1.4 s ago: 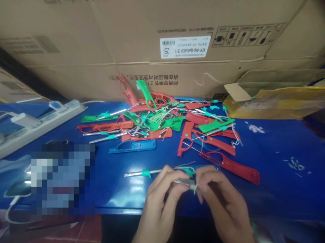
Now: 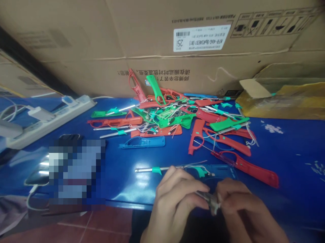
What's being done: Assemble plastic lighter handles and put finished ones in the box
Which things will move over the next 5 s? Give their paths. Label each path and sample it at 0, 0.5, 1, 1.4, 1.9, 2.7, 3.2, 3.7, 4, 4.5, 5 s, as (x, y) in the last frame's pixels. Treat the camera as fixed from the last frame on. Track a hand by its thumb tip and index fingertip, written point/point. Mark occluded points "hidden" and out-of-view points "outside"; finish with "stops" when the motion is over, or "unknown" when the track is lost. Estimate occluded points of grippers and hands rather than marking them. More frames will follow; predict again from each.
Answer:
small clear lighter gas tank: (207, 198) (205, 193) (202, 191) (202, 186) (202, 186) (196, 175) (198, 176) (198, 177) (198, 179) (189, 177) (206, 196)
left hand: (201, 192)/(211, 193) (202, 192)/(208, 186) (202, 189)/(208, 184) (201, 184)/(207, 180) (199, 183)/(205, 181) (192, 171)/(200, 171) (193, 172)/(199, 170) (194, 173)/(201, 172) (194, 177)/(201, 173) (187, 174)/(191, 170) (186, 183)/(193, 178)
right hand: (223, 202)/(226, 215) (218, 195)/(222, 210) (219, 195)/(225, 207) (218, 193)/(222, 204) (217, 188)/(218, 201) (209, 175)/(211, 174) (210, 180)/(212, 179) (210, 183)/(211, 186) (210, 184)/(212, 187) (214, 190)/(220, 164) (205, 196)/(204, 186)

